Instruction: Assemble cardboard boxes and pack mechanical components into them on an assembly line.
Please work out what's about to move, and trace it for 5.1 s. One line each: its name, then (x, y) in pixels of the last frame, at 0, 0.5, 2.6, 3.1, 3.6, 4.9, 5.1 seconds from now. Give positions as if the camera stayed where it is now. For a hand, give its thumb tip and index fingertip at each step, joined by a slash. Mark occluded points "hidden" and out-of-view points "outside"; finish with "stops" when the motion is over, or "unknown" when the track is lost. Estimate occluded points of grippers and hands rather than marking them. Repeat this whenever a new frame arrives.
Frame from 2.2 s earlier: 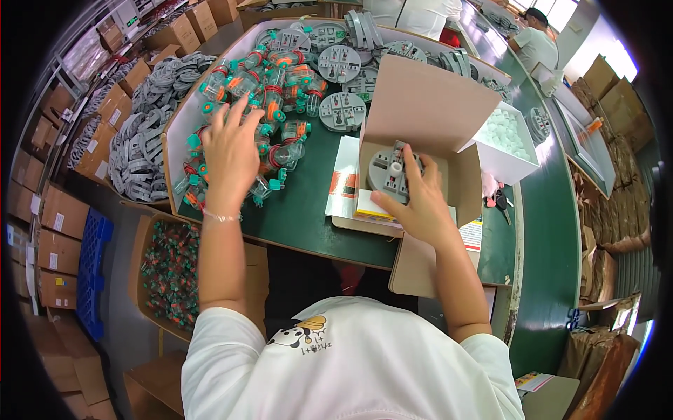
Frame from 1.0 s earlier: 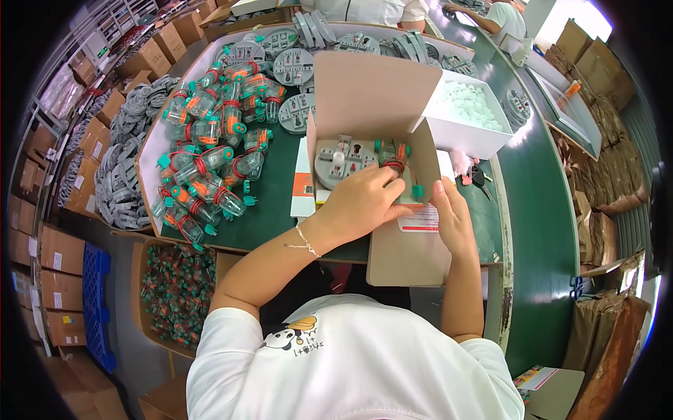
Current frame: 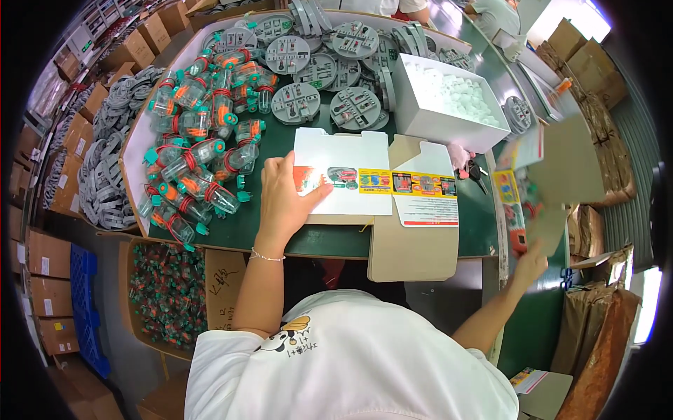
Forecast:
printed cardboard box: (536, 194) (542, 328) stops
gray round plastic base: (442, 214) (537, 282) (537, 282) (537, 282) (537, 282) hidden hidden
clear bottle-shaped part with teal caps: (529, 205) hidden (534, 342) stops
printed cardboard box: (379, 189) (379, 190) (374, 163) (376, 171) (378, 170) (373, 150) (368, 149)
left hand: (328, 189)/(294, 153) (317, 164)/(295, 139) (337, 174)/(329, 111) (336, 203)/(347, 141) (353, 222)/(366, 158) (352, 210)/(344, 197) (348, 211)/(341, 190)
right hand: (539, 237)/(525, 240) (541, 247)/(553, 247) (425, 174)/(433, 128) (394, 173)/(410, 156) (404, 164)/(413, 160) (374, 217)/(367, 201) (445, 194)/(464, 166)

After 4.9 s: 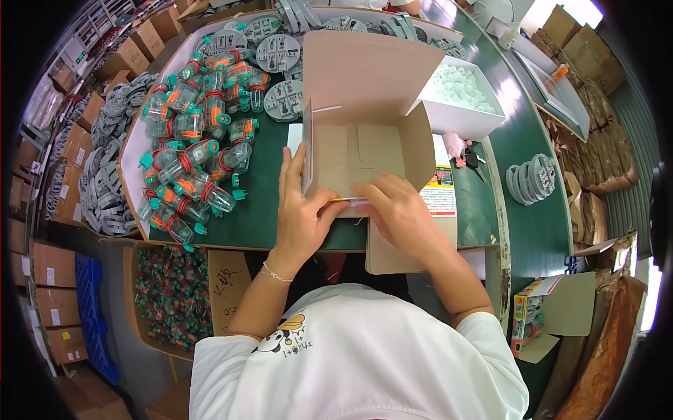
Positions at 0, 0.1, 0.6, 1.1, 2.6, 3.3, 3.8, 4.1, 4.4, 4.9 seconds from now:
printed cardboard box: (363, 142) (358, 141) (359, 128) stops
stack of gray round bases: (531, 180) (531, 180) (533, 185) (532, 179) (535, 181) (541, 131) (422, 12) (366, 7) (333, 26) hidden
left hand: (345, 204)/(336, 191) (341, 205)/(332, 184) (300, 136)/(289, 123) (327, 125)/(328, 125) (254, 100)/(250, 86) (266, 140)/(266, 132) (285, 141)/(284, 142) (285, 144)/(281, 144) (268, 122)/(267, 115) (244, 128)/(235, 123)
right hand: (367, 209)/(359, 193) (437, 182)/(454, 152) (521, 184)/(557, 184) (512, 184)/(554, 181) (516, 185)/(554, 183) (544, 140)/(552, 135) (444, 11)/(430, 7) (378, 18)/outside (352, 58)/(343, 26) (440, 17)/(434, 3)

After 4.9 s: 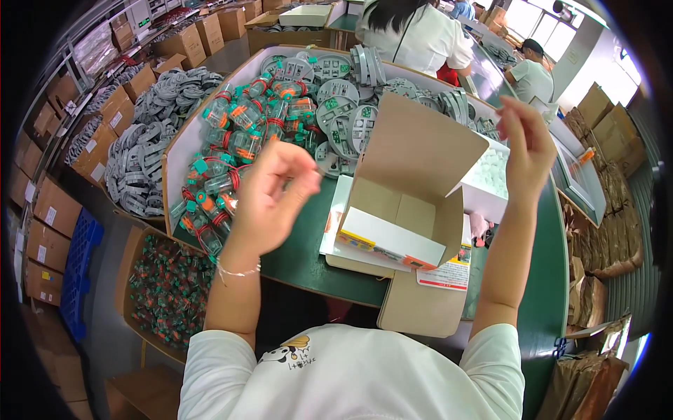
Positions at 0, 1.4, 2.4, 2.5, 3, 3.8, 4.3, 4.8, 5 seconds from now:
gray round plastic base: hidden (328, 137) (328, 182) (345, 189) (384, 214) (375, 208) stops
small white plastic cap: hidden hidden (488, 152) (459, 172) (407, 206) (378, 202) (371, 207) stops
clear bottle-shaped part with teal caps: hidden hidden hidden hidden hidden (280, 192) (280, 165) (428, 221) (428, 220)
left hand: (316, 175)/(309, 168) (317, 128)/(312, 123) (300, 214)/(286, 206) (322, 229)/(303, 218) (373, 259)/(354, 249) (286, 195)/(288, 177) (282, 180)/(255, 151) (417, 245)/(433, 228) (417, 255)/(428, 233)
right hand: (500, 116)/(498, 100) (479, 180)/(482, 176) (490, 164)/(494, 159) (464, 185)/(472, 177) (411, 227)/(421, 211) (364, 230)/(385, 179) (417, 205)/(437, 172) (434, 246)/(437, 228) (433, 244)/(434, 225)

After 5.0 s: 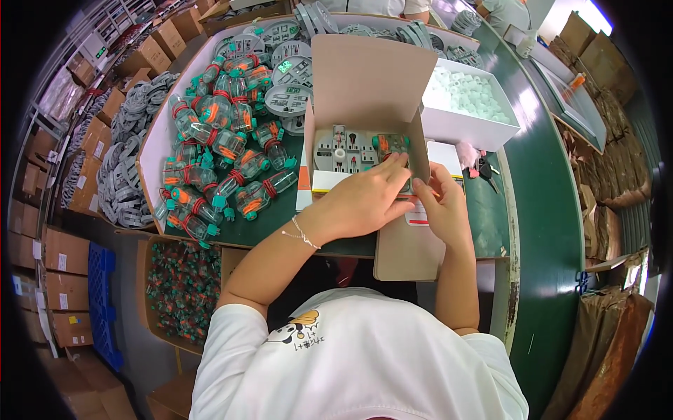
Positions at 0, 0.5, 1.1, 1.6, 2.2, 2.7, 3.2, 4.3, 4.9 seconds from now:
printed cardboard box: (366, 131) (367, 132) (361, 139) (444, 140) (571, 245) (567, 303) stops
gray round plastic base: (342, 151) (342, 151) (341, 154) (426, 160) hidden hidden hidden hidden hidden
clear bottle-shaped part with teal caps: (391, 150) (389, 151) (388, 160) (453, 161) (559, 258) (548, 276) (548, 276) hidden hidden
printed cardboard box: (405, 226) (405, 226) (405, 226) (405, 226) (405, 226) (405, 226) (376, 184) (374, 164) (373, 172)
left hand: (401, 196)/(408, 170) (387, 193)/(402, 173) (365, 202)/(364, 194) (268, 182)/(258, 171) unknown
right hand: (417, 181)/(416, 161) (409, 180)/(414, 160) (407, 178)/(409, 173) (490, 186)/(484, 186) (556, 271)/(554, 280) (421, 174)/(423, 157) (391, 168)/(402, 147) (429, 188)/(458, 149) (426, 195)/(441, 143)

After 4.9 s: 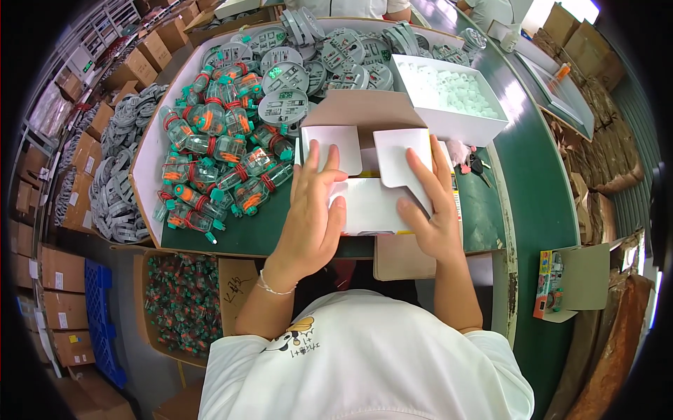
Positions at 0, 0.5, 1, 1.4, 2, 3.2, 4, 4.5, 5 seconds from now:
printed cardboard box: (370, 173) (376, 176) (375, 181) (362, 119) (364, 145) (355, 131) stops
gray round plastic base: (283, 107) (283, 107) (283, 107) (283, 107) (283, 107) (286, 104) (301, 130) (336, 170) (340, 159)
small white plastic cap: hidden hidden hidden hidden hidden hidden (327, 154) (342, 188) (327, 159)
left hand: (335, 197)/(342, 170) (333, 192)/(339, 138) (355, 219)/(355, 160) (371, 221)/(310, 108) (353, 207)/(350, 190) (293, 124)/(285, 117) (269, 165)/(274, 156) (290, 180)/(296, 170) (227, 201)/(217, 181)
right hand: (421, 194)/(434, 142) (415, 166)/(422, 126) (380, 164)/(393, 154) (478, 163)/(470, 146) (379, 199)/(368, 179) (440, 104)/(444, 101) (348, 158)/(336, 123) (367, 172)/(357, 110) (355, 156)/(364, 129)

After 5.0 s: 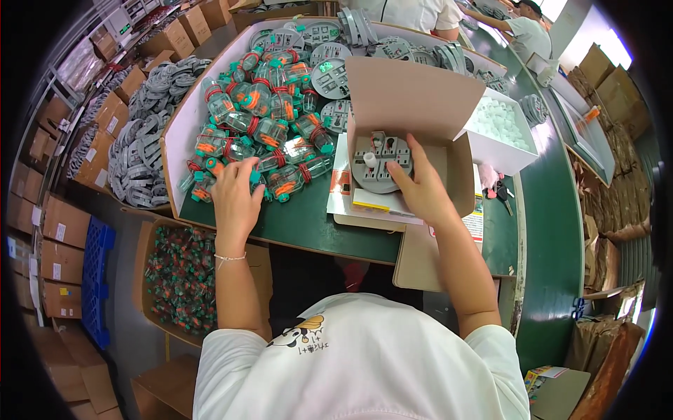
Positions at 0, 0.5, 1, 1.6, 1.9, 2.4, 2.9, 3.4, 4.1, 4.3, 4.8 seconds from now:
gray round plastic base: hidden hidden hidden hidden hidden hidden hidden hidden (552, 245) (551, 270) (561, 278)
printed cardboard box: (408, 152) (408, 152) (406, 145) (406, 145) (404, 143) (402, 144) (403, 146) (403, 143) (567, 252) (563, 282) (571, 292)
gray round plastic base: (381, 162) (386, 160) (386, 160) (386, 160) (386, 160) (382, 161) (382, 162) (384, 156) (553, 245) (552, 270) (561, 278)
small white plastic cap: (370, 160) (393, 156) (393, 156) (393, 156) (393, 156) (392, 166) (393, 165) (387, 159) hidden hidden hidden
clear bottle-shaped part with teal caps: (240, 181) (285, 151) (441, 157) (435, 164) (434, 161) (429, 154) (427, 155) (422, 165) (553, 277) (550, 302) (556, 310)
left hand: (259, 182)/(252, 160) (263, 167)/(257, 153) (428, 186)/(425, 175) (441, 213)/(434, 199) (441, 210)/(441, 201) (437, 191)/(436, 185) (435, 190)/(436, 178) (426, 189)/(434, 182) (359, 199)/(359, 188) (363, 215)/(361, 198) (363, 222)/(363, 205)
right hand: (395, 162)/(406, 137) (440, 160)/(454, 130) (472, 180)/(465, 162) (450, 188)/(453, 168) (455, 191)/(454, 173) (451, 197)/(451, 190) (451, 198)/(452, 195) (442, 189)/(441, 196) (548, 299)/(545, 298) (544, 310)/(543, 312) (500, 162)/(538, 149)

